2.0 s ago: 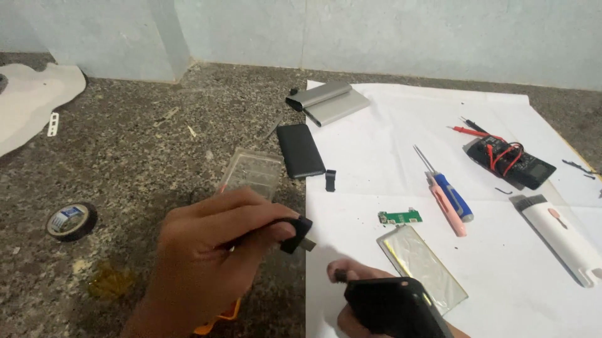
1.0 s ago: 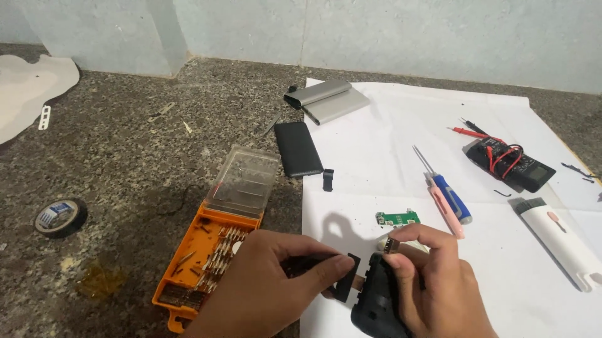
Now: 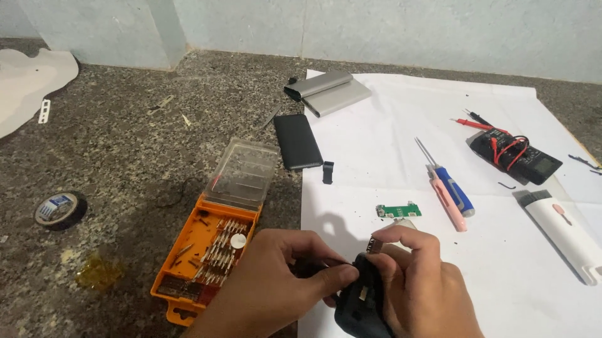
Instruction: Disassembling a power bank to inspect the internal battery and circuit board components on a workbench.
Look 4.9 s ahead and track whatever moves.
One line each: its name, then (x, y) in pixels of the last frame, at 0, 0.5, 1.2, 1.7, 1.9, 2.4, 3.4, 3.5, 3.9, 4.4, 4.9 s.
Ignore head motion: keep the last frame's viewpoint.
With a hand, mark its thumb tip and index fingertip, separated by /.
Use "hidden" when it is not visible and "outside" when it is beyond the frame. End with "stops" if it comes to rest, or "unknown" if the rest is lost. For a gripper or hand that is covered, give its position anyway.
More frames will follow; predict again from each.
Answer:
black power bank casing: (363, 300) (367, 301) (369, 292) (377, 269) (377, 269) (374, 264) (364, 264) (365, 265) (362, 264) (363, 262) (368, 264)
black multi-plug cable bundle: (315, 269) (324, 272) (322, 256) (314, 243) (314, 243) (313, 241) (303, 237) stops
small metal USB socket: (373, 246) (376, 244) (380, 226) (362, 258) (361, 258) (358, 254) (342, 252) (342, 253) (342, 253) (344, 252) (366, 237)
left hand: (357, 275)/(347, 276) (356, 274)/(356, 262) (361, 269)/(357, 261) (349, 243)/(344, 247) (349, 243)/(345, 248) (347, 243)/(340, 244) (327, 239)/(332, 235) stops
right hand: (381, 257)/(390, 238) (387, 256)/(391, 236) (382, 238)/(389, 223) (365, 266)/(362, 257) (364, 269)/(362, 258) (358, 264)/(357, 258) (346, 262)/(343, 250) (346, 263)/(343, 250) (344, 261)/(341, 249) (345, 262)/(348, 249) (368, 247)/(372, 244)

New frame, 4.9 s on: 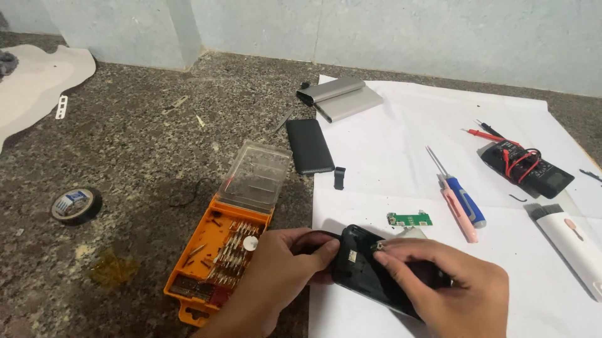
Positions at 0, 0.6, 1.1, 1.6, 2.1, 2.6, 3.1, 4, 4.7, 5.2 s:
black power bank casing: (381, 272) (376, 270) (378, 269) (376, 268) (377, 269) (378, 272) (379, 273) (368, 305) (351, 295) (345, 294)
black multi-plug cable bundle: (314, 241) (315, 241) (317, 243) (317, 241) (318, 243) (320, 245) (322, 246) (334, 228) (340, 226) (333, 224)
small metal USB socket: (380, 245) (366, 256) (365, 261) (359, 258) (360, 259) (358, 262) (360, 263) (357, 272) (349, 274) (342, 280)
left hand: (339, 244)/(341, 243) (339, 245)/(343, 243) (342, 247)/(344, 246) (341, 246)/(344, 242) (343, 247)/(344, 245) (346, 250)/(347, 251) (348, 253)/(347, 252) (328, 220)/(316, 191) (349, 258)/(324, 217) (352, 248)/(354, 235)
right hand: (382, 256)/(386, 253) (372, 270)/(364, 264) (367, 270)/(373, 268) (367, 267)/(376, 273) (364, 267)/(376, 261) (364, 269)/(375, 281) (379, 270)/(386, 300) (372, 281)/(364, 252) (358, 287)/(364, 269) (353, 290)/(351, 263)

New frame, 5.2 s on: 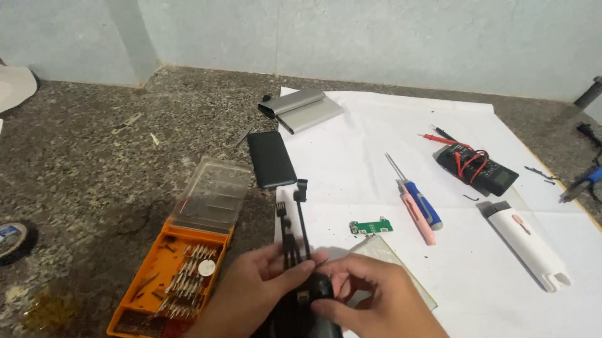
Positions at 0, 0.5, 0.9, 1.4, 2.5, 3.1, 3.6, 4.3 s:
black power bank casing: (306, 312) (293, 311) (296, 306) (286, 306) (297, 317) (307, 315) (308, 307) (318, 305)
black multi-plug cable bundle: (292, 239) (268, 228) (257, 224) (255, 222) (268, 224) (276, 222) (283, 228) (306, 228)
small metal USB socket: (303, 297) (284, 284) (278, 273) (277, 271) (287, 274) (293, 278) (299, 282) (313, 277)
silver pouch battery: (390, 263) (384, 278) (376, 253) (321, 300) outside (302, 333) (310, 322) (325, 313)
left hand: (310, 263)/(314, 248) (285, 241)/(301, 250) (266, 230)/(287, 232) (270, 230)/(297, 241) (273, 232)/(292, 223) (312, 261)/(300, 219) (325, 296)/(304, 229) (321, 291)/(299, 231)
right hand: (314, 306)/(312, 278) (360, 300)/(385, 245) (363, 280)/(379, 225) (296, 315)/(339, 237) (296, 334)/(294, 277) (308, 316)/(308, 313) (303, 336)/(296, 313) (316, 333)/(343, 334)

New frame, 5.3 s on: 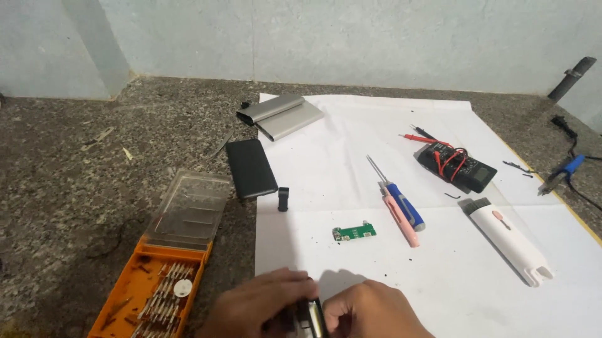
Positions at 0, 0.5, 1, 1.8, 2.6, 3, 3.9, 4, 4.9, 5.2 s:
black power bank casing: (309, 317) (288, 308) (290, 320) (292, 327) (290, 316) (310, 281) (318, 288) (316, 289) (327, 318) (325, 321)
black multi-plug cable bundle: (279, 245) (276, 248) (273, 250) (275, 253) (273, 252) (269, 239) (251, 249) (247, 252) (309, 323) (312, 323)
silver pouch battery: (314, 321) (290, 319) (293, 330) outside (291, 327) hidden hidden hidden hidden hidden
right hand: (340, 337)/outside (307, 336)/(340, 333) (322, 277)/(342, 297) (289, 265)/(292, 263) (264, 337)/(295, 275) (298, 283)/(298, 238) (359, 283)/(348, 293) (359, 283)/(348, 293) (342, 279)/(308, 289) (342, 279)/(314, 292)

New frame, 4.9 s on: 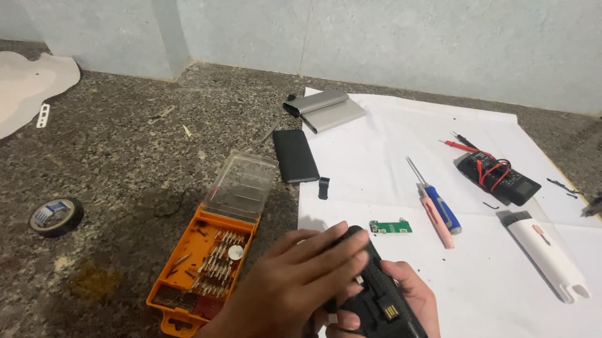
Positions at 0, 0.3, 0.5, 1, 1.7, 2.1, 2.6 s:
black power bank casing: (376, 291) (374, 293) (374, 292) (378, 288) (362, 287) (362, 281) (352, 285)
black multi-plug cable bundle: (369, 286) (372, 287) (374, 286) (378, 287) (334, 275) (346, 275) (329, 264)
left hand: (352, 285)/(365, 261) (362, 319)/(377, 288) (371, 331)/(386, 299) (370, 318)/(396, 285) (286, 221)/(325, 193) (325, 258)/(327, 197) (345, 276)/(344, 241)
right hand: (386, 263)/(352, 267) (385, 264)/(358, 271) (384, 261)/(342, 262) (367, 293)/(361, 259) (381, 302)/(378, 279) (389, 304)/(381, 287) (386, 308)/(378, 294)

